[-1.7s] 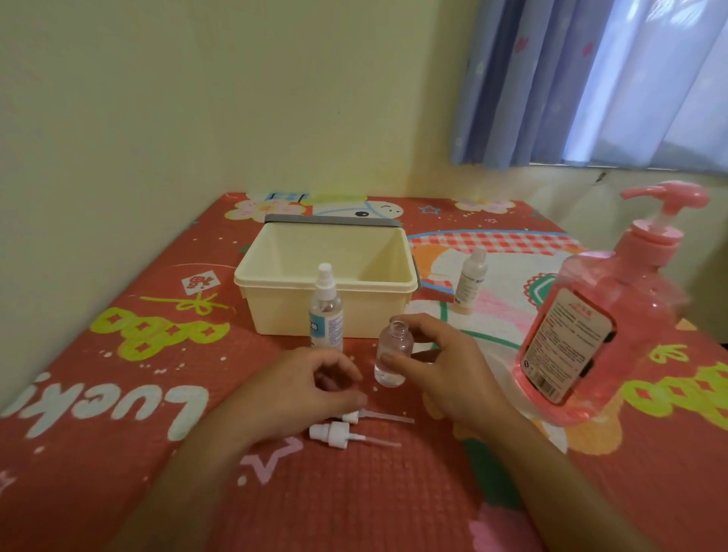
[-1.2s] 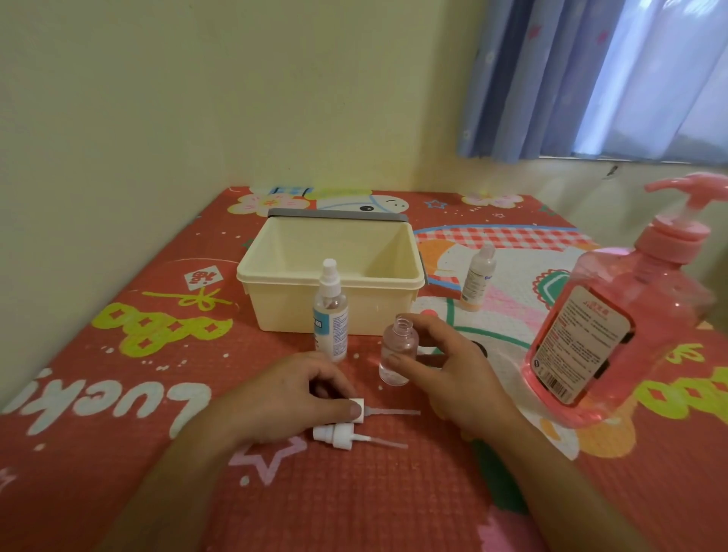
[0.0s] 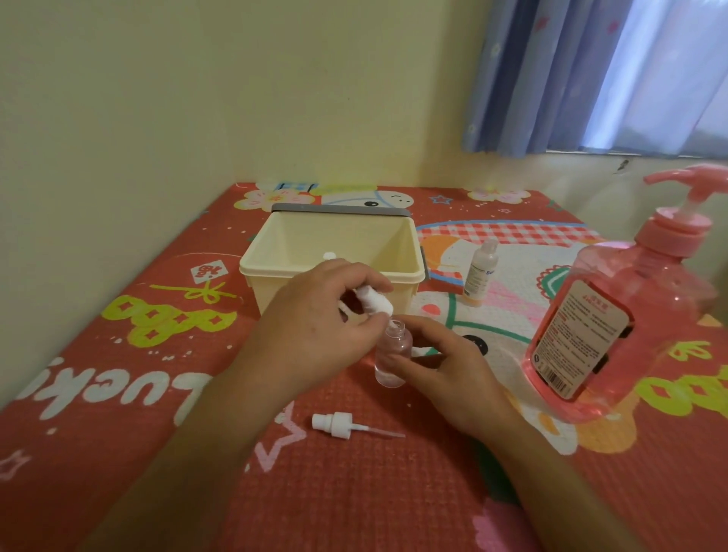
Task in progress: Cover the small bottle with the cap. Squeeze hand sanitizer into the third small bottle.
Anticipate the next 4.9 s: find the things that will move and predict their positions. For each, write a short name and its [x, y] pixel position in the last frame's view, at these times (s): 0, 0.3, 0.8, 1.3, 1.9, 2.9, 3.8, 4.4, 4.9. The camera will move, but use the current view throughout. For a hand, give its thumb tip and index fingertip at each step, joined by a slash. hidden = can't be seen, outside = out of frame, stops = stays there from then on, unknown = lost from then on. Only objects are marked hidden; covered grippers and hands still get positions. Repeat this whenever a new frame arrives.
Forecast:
small clear bottle: [392, 356] [390, 360] [390, 359] [389, 358] [389, 359] hidden [378, 335] stops
white spray cap with tube: [375, 302] [394, 316] [394, 320] [394, 320] [393, 322] [394, 308] [379, 298] stops
left hand: [385, 312]/[398, 288] [404, 322]/[401, 300] [419, 340]/[411, 300] [431, 339]/[417, 315] [424, 334]/[414, 307] [400, 328]/[401, 323] [437, 366]/[447, 361] [516, 293]/[472, 259] [495, 293]/[471, 263]
right hand: [382, 355]/[384, 312] [380, 360]/[384, 318] [385, 357]/[385, 322] [387, 360]/[386, 323] [386, 357]/[385, 327] [384, 345]/[384, 314] [429, 324]/[424, 292] outside [722, 138]/[661, 152]

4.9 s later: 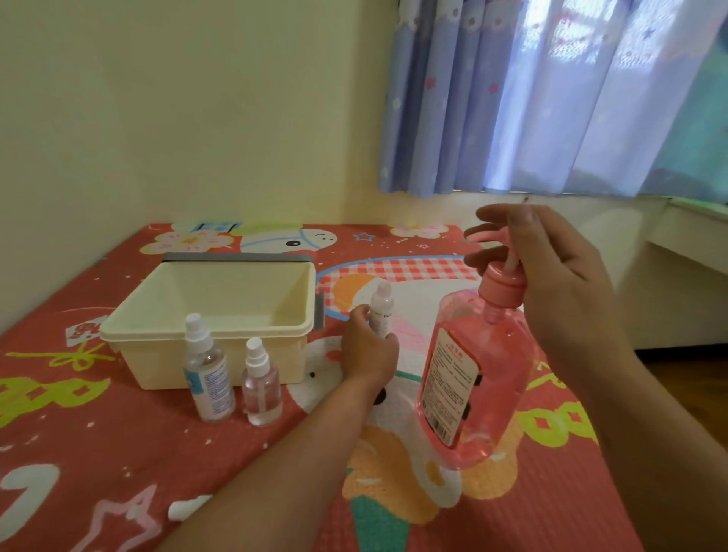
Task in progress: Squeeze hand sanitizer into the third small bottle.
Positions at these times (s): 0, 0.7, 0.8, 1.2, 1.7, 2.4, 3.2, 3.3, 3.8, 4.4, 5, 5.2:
small bottle with white and orange label: [379, 313] [409, 293] [419, 291] [423, 281] [420, 271] stops
left hand: [394, 335]/[372, 306] [425, 315]/[397, 287] [435, 318]/[410, 289] [433, 310]/[414, 270] [427, 290]/[415, 259] [428, 293]/[414, 257] [427, 294]/[411, 255] [431, 293]/[415, 252] [429, 294]/[415, 256] stops
right hand: [521, 204]/[479, 215] [529, 201]/[482, 212] [529, 201]/[481, 213] [519, 195]/[474, 218] [427, 185]/[431, 255] [449, 215]/[450, 252] [448, 217]/[446, 258] [448, 214]/[448, 256] [449, 220]/[447, 259] [448, 221]/[449, 258] [449, 220]/[452, 255] [451, 222]/[451, 262]

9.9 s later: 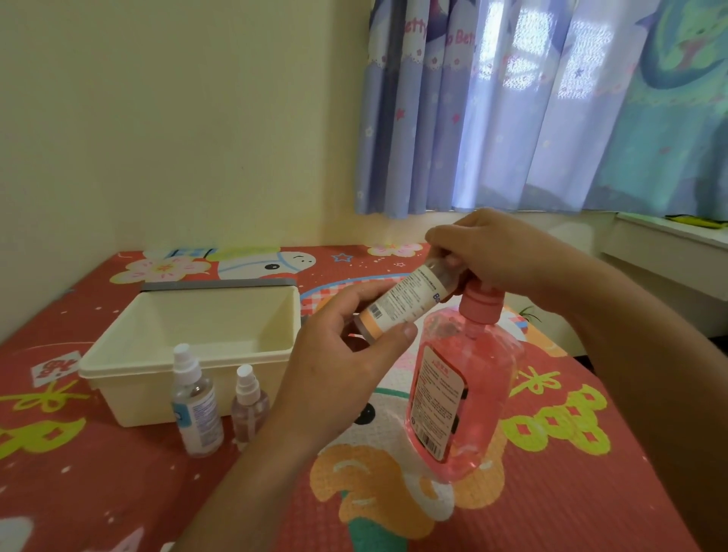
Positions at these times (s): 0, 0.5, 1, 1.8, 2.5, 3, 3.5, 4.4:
right hand: [433, 241]/[441, 274] [432, 242]/[433, 276] [432, 244]/[437, 276] [434, 240]/[436, 277] [424, 219]/[420, 275] [429, 224]/[421, 273] [434, 229]/[425, 273] [435, 235]/[424, 276]

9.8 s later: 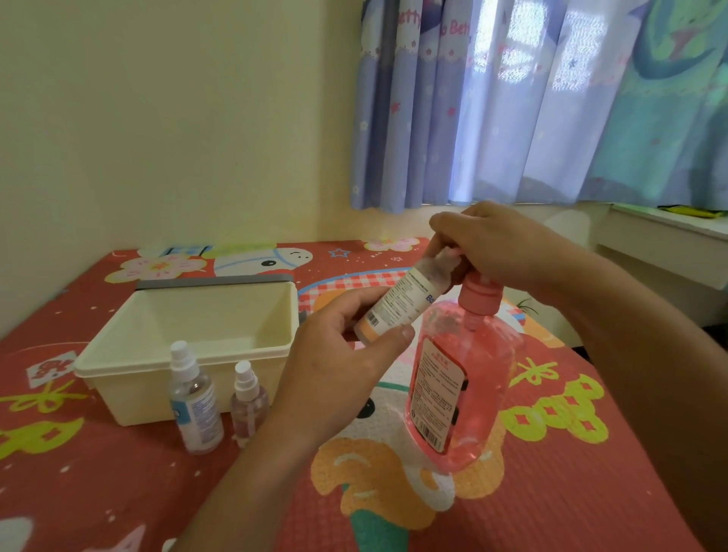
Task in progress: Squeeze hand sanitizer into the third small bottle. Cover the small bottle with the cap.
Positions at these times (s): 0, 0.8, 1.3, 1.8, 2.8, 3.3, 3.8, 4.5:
small bottle with white and orange label: [404, 300] [405, 301] [406, 302] [406, 303] [405, 301] [405, 303] [408, 303] [376, 324]
left hand: [410, 328]/[406, 289] [413, 328]/[409, 293] [415, 329]/[412, 296] [414, 328]/[410, 295] [417, 327]/[409, 293] [414, 328]/[411, 293] [424, 326]/[417, 297] [389, 353]/[377, 320]
right hand: [437, 224]/[433, 264] [438, 225]/[428, 263] [438, 223]/[432, 263] [436, 231]/[430, 261] [438, 222]/[433, 260] [438, 227]/[432, 260] [428, 219]/[429, 266] [353, 293]/[373, 284]

